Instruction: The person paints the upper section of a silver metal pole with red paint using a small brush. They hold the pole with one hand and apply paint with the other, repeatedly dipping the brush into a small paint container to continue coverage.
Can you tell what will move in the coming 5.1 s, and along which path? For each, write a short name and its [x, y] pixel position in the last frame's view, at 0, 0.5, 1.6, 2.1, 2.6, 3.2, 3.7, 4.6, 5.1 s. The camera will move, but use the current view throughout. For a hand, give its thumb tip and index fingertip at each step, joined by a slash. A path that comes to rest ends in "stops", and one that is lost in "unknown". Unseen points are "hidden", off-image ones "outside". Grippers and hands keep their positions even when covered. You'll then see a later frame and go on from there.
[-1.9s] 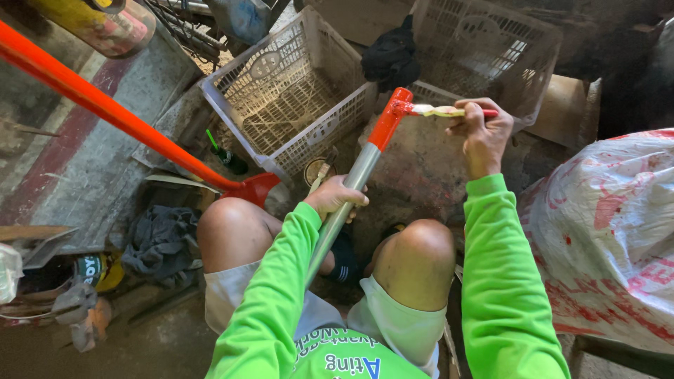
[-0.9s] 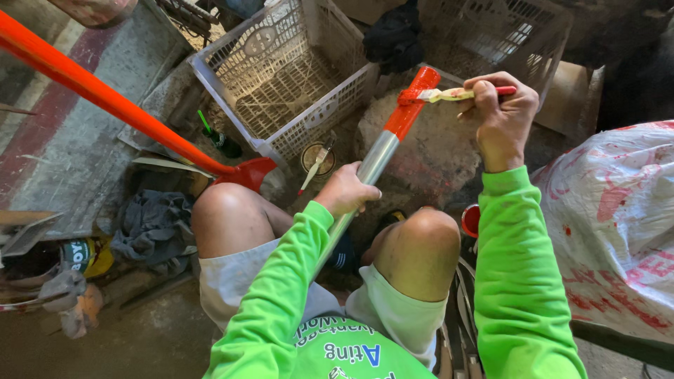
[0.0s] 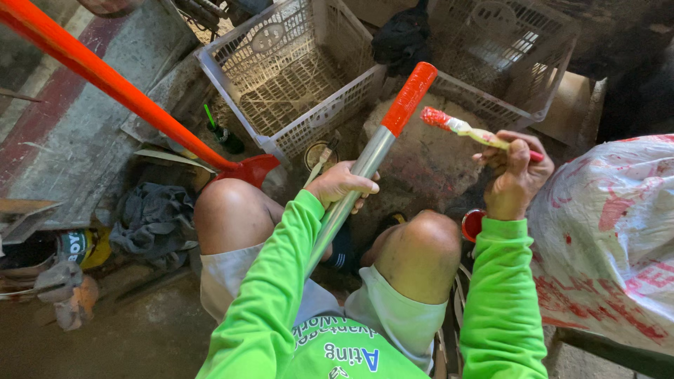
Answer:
silver metal pole with red end: [370, 158] [371, 160] [359, 153] [359, 155] [368, 157] [373, 161] [376, 165] [377, 162] [382, 169]
small paintbrush with red bristles: [479, 135] [454, 107] [457, 142] [440, 136] [538, 238] [501, 232] [491, 235] [500, 259] [498, 265]
left hand: [374, 189]/[375, 178] [367, 185]/[355, 167] [364, 180]/[370, 172] [365, 181]/[369, 172] [379, 181]/[369, 172] [383, 185]/[373, 174] [387, 190]/[375, 177] [391, 187]/[375, 177] [387, 197]/[374, 176]
right hand: [519, 139]/[504, 134] [482, 96]/[468, 98] [493, 146]/[478, 142] [474, 133]/[459, 131] [565, 250]/[557, 245] [508, 231]/[504, 230] [497, 234]/[493, 233] [517, 268]/[516, 264] [519, 274]/[516, 269]

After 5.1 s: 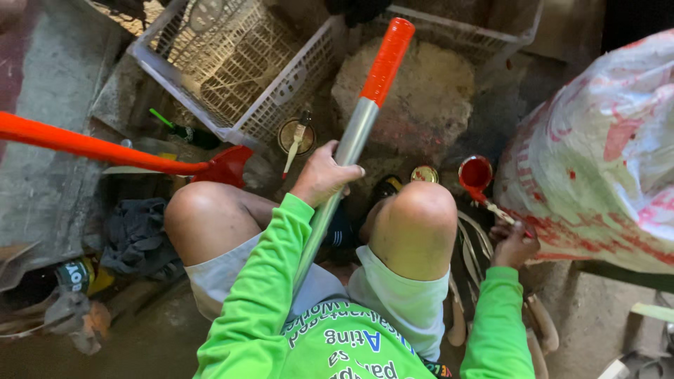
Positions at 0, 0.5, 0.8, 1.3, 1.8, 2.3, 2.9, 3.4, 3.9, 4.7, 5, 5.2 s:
silver metal pole with red end: [352, 139] [358, 137] [352, 137] [353, 138] [352, 141] [346, 146] [347, 147] [345, 144] [346, 144] [348, 150] stops
small paintbrush with red bristles: [499, 213] [493, 157] [440, 128] [429, 123] [431, 126] [428, 131] [444, 138] [423, 118] [420, 123] [424, 129] stops
left hand: [361, 170]/[346, 147] [363, 166]/[338, 148] [360, 164]/[334, 151] [368, 171]/[338, 153] [360, 181]/[344, 153] [356, 184]/[359, 165] [353, 166]/[332, 148] [349, 157]/[329, 148] [351, 158]/[329, 144] [354, 183]/[345, 158] [354, 183]/[346, 157] [351, 180]/[336, 151]
right hand: [522, 219]/[518, 214] [533, 181]/[518, 169] [483, 140]/[468, 129] [467, 129]/[452, 122] [471, 135]/[456, 127] [467, 141]/[454, 133] [485, 151]/[470, 138] [458, 122]/[444, 115] [453, 128]/[440, 121] [461, 135]/[446, 128] stops

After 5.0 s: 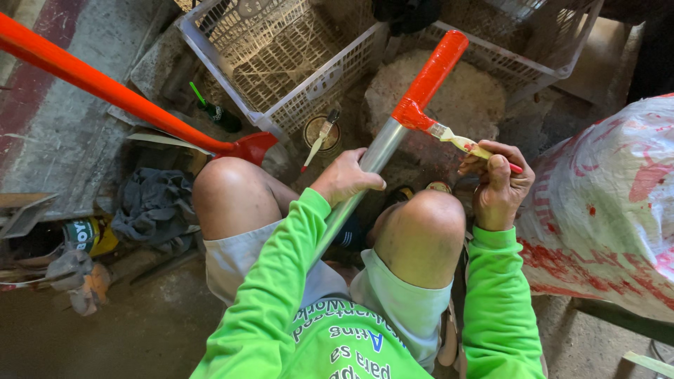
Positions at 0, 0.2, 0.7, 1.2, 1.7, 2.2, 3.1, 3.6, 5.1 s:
small paintbrush with red bristles: [462, 142] [462, 143] [463, 145] [480, 152] [461, 125] [463, 138] [487, 127] [475, 120] [482, 137]
left hand: [382, 184]/[376, 158] [380, 181]/[367, 151] [379, 179]/[380, 156] [378, 169]/[359, 146] [380, 174]/[358, 155] [379, 182]/[357, 156] [381, 188]/[374, 156] [378, 185]/[365, 158] [375, 185]/[377, 165]
right hand: [499, 154]/[484, 145] [499, 156]/[484, 146] [499, 158]/[485, 147] [523, 171]/[506, 157] [503, 132]/[486, 123] [503, 147]/[488, 138] [534, 129]/[515, 130] [520, 111]/[504, 117] [528, 141]/[511, 137]

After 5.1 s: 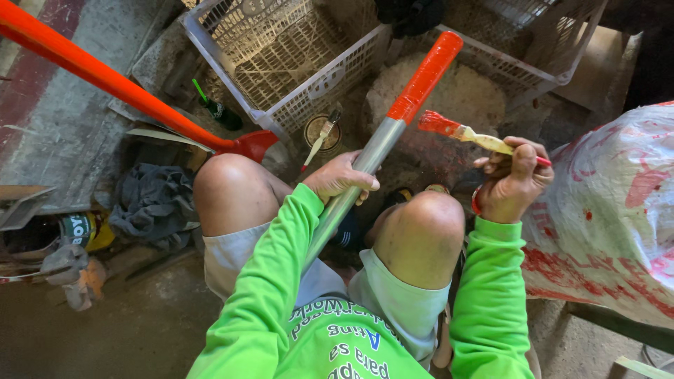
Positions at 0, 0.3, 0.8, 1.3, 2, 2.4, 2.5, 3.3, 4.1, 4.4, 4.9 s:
small paintbrush with red bristles: [484, 140] [474, 115] [466, 120] [475, 141] [473, 146] [488, 127] [475, 123] [467, 124] [467, 139] [467, 144] [497, 141]
left hand: [377, 185]/[379, 165] [380, 188]/[380, 163] [379, 181]/[367, 154] [375, 172]/[377, 160] [374, 173]/[378, 160] [385, 175]/[366, 148] [383, 173]/[362, 145] [397, 179]/[365, 153] [381, 181]/[380, 156] [377, 180]/[376, 166] [382, 172]/[358, 162]
right hand: [531, 145]/[513, 141] [516, 118]/[499, 116] [503, 119]/[489, 117] [516, 148]/[500, 142] [510, 152]/[496, 146] [530, 136]/[513, 132] [515, 125]/[499, 121] [502, 126]/[488, 123] [502, 144]/[488, 140] [503, 151]/[490, 145] [544, 154]/[526, 148]

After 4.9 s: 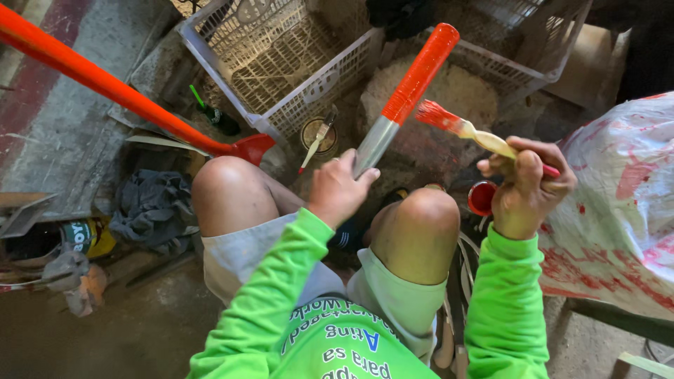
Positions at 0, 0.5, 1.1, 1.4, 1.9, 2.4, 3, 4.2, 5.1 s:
small paintbrush with red bristles: [487, 140] [446, 111] [455, 127] [457, 132] [462, 141] [446, 84] [463, 111] [448, 121] [451, 134]
left hand: [377, 174]/[354, 165] [378, 165]/[354, 153] [379, 182]/[356, 157] [372, 181]/[362, 159] [372, 182]/[370, 167] [380, 181]/[365, 152] [377, 178]/[363, 148] [372, 177]/[354, 158] [365, 178]/[373, 165]
right hand: [533, 151]/[515, 146] [476, 106]/[463, 106] [491, 127]/[477, 124] [493, 134]/[479, 131] [496, 144]/[482, 139] [473, 71]/[460, 75] [496, 107]/[483, 106] [481, 119]/[467, 118] [484, 137]/[471, 132]

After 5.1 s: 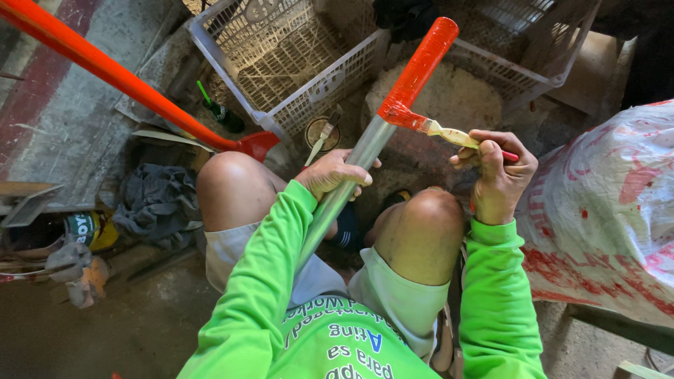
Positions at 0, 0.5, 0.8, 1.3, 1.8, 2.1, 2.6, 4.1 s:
small paintbrush with red bristles: [455, 136] [464, 150] [483, 128] [441, 90] [451, 106] [456, 112] [466, 128] [443, 120]
left hand: [368, 179]/[376, 165] [364, 171]/[367, 154] [374, 169]/[352, 142] [377, 168]/[356, 142] [381, 171]/[354, 152] [376, 177]/[352, 149] [372, 176]/[369, 155] [376, 178]/[373, 158]
right hand: [488, 139]/[475, 134] [499, 151]/[486, 146] [521, 129]/[506, 124] [462, 79]/[452, 83] [481, 100]/[466, 100] [486, 108]/[474, 108] [499, 126]/[484, 123] [472, 116]/[460, 114]

